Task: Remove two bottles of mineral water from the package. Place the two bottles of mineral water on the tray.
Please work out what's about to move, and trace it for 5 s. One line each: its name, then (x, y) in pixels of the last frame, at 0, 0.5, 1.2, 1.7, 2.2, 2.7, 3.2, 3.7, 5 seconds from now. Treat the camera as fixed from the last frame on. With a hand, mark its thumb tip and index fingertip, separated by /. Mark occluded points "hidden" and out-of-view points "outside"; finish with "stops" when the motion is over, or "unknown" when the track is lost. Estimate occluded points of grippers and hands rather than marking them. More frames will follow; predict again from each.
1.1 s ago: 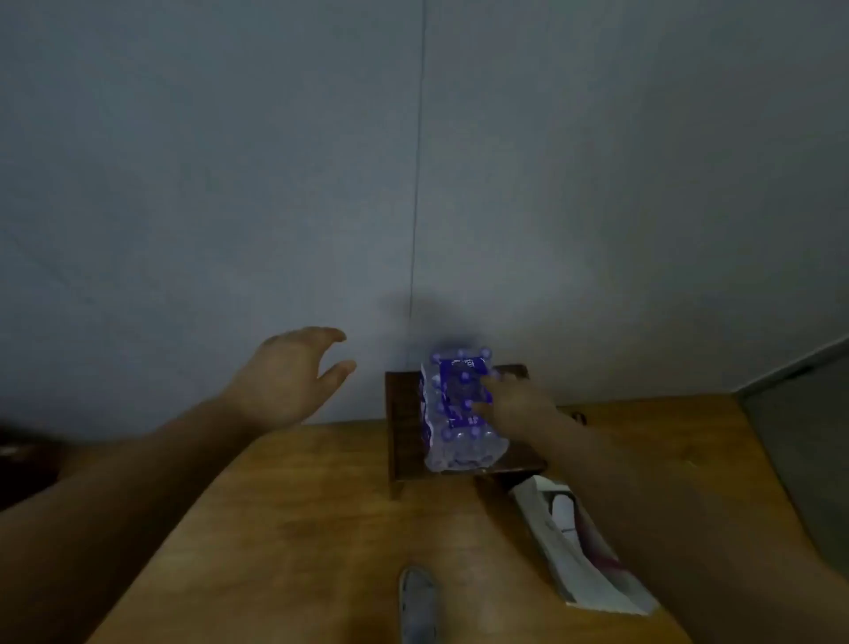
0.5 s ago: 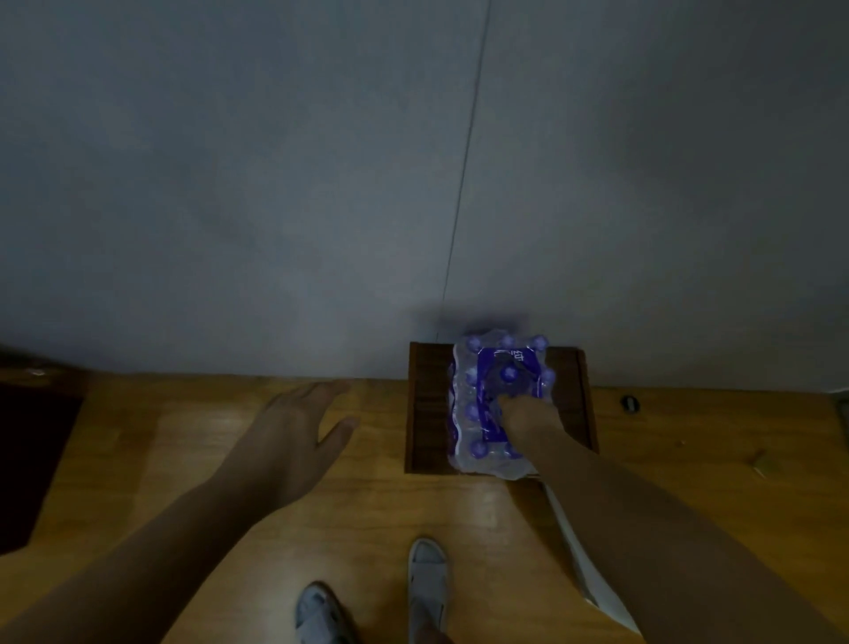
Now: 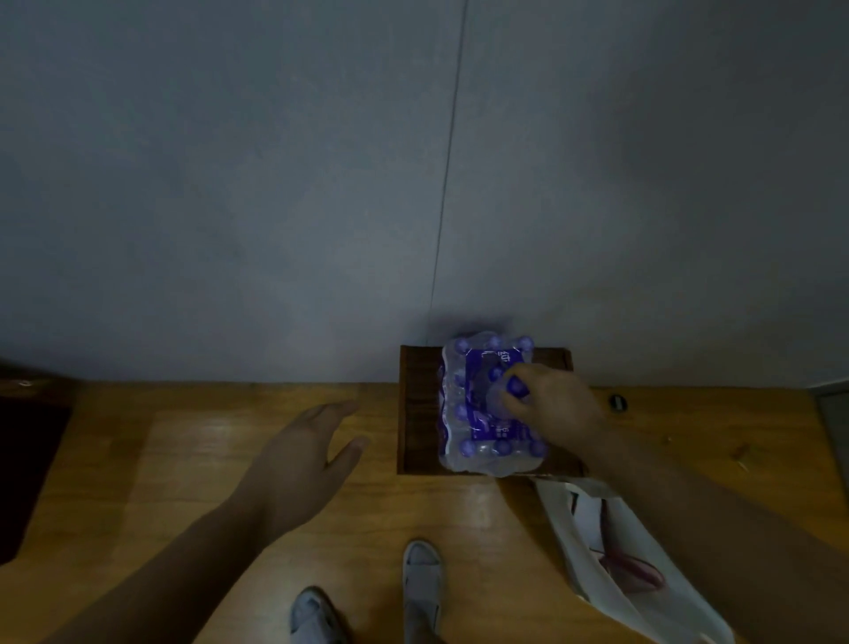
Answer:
water bottle with purple label: (503, 396) (391, 432) (295, 484) (228, 498) outside hidden hidden hidden hidden
water bottle with purple label: hidden hidden hidden (488, 384) (10, 489) hidden hidden hidden hidden
left hand: (365, 438)/(360, 399) (421, 498)/(397, 403) (333, 525)/(301, 449) (277, 546)/(230, 461) outside unknown
right hand: (504, 391)/(511, 385) (438, 360)/(414, 356) (483, 375)/(495, 365) (491, 359)/(510, 362) outside/(49, 404) unknown

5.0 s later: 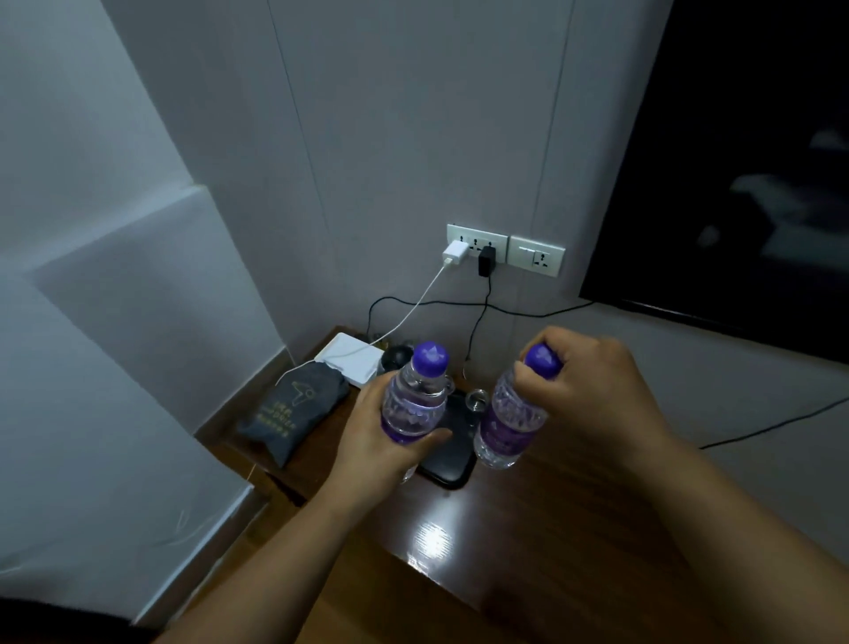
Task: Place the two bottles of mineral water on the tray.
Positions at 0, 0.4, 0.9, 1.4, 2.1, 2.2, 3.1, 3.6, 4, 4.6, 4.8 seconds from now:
water bottle with purple label: (414, 404) (393, 361) (418, 377) (438, 403) (441, 404) stops
water bottle with purple label: (512, 413) (453, 373) (443, 388) (455, 418) (459, 419) (458, 419) (473, 412) stops
left hand: (452, 437)/(419, 375) (415, 392)/(403, 348) (432, 401)/(424, 365) (450, 419)/(441, 394) (452, 418)/(445, 394) (450, 422)/(444, 391) (448, 433)/(444, 415) (446, 434)/(444, 407) stops
right hand: (518, 366)/(530, 368) (454, 333)/(477, 342) (447, 363)/(461, 370) (457, 396)/(466, 401) (459, 387)/(470, 383) (456, 398)/(475, 380) (451, 435)/(471, 416) stops

